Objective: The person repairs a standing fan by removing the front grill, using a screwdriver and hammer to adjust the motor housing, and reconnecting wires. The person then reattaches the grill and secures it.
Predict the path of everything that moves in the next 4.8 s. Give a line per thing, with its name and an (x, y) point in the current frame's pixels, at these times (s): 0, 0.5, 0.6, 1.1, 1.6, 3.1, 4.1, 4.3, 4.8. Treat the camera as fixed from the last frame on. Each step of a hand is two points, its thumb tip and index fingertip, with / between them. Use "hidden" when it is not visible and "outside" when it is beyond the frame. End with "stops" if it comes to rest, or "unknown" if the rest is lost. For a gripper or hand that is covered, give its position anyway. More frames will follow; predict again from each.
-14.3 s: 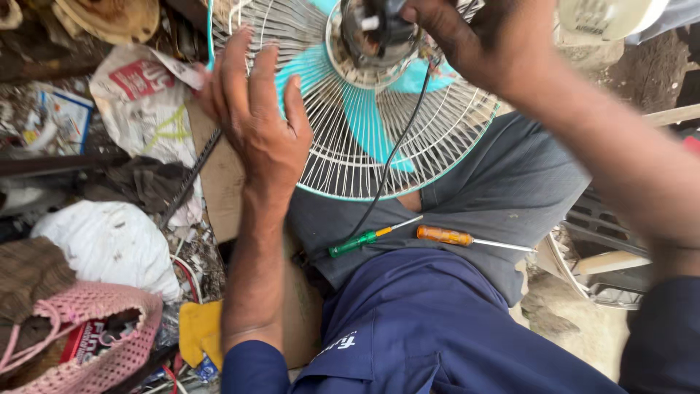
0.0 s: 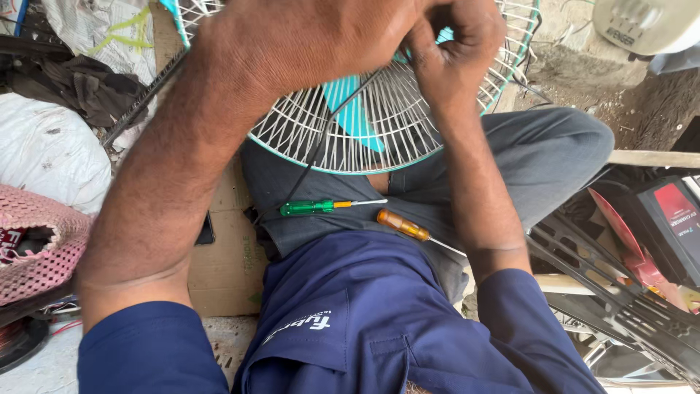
small yellow screwdriver: hidden hidden (264, 48) (283, 63) (291, 65) stops
fan with teal blades and white grill: (355, 77) (367, 33) (366, 35) (358, 34) (359, 34) (362, 33) stops
right hand: (406, 7)/(423, 12) outside/(431, 5) (429, 4)/(436, 6) (428, 4)/(441, 3) (431, 2)/outside outside outside outside outside

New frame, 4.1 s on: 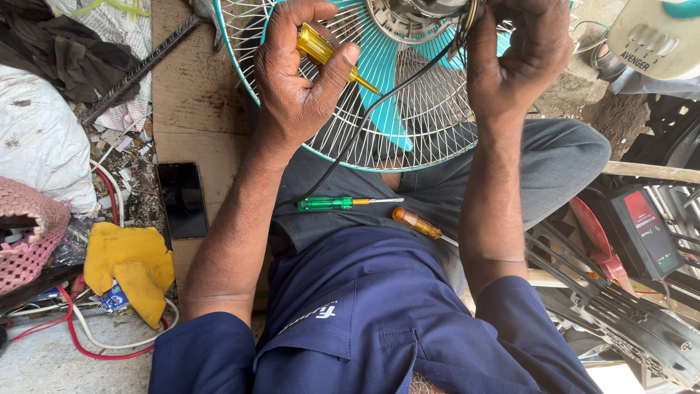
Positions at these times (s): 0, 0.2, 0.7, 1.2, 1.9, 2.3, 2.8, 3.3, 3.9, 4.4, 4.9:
left hand: (353, 48)/(332, 11) (352, 50)/(331, 12) (352, 49)/(332, 10) (353, 48)/(330, 9) (353, 45)/(331, 11) (354, 47)/(333, 11) (352, 48)/(331, 13) (352, 46)/(328, 12) (351, 47)/(326, 12) (351, 46)/(323, 13) (337, 38)/(317, 15)
right hand: (481, 3)/outside (481, 5)/outside outside (482, 1)/outside outside outside outside outside outside outside (482, 3)/outside

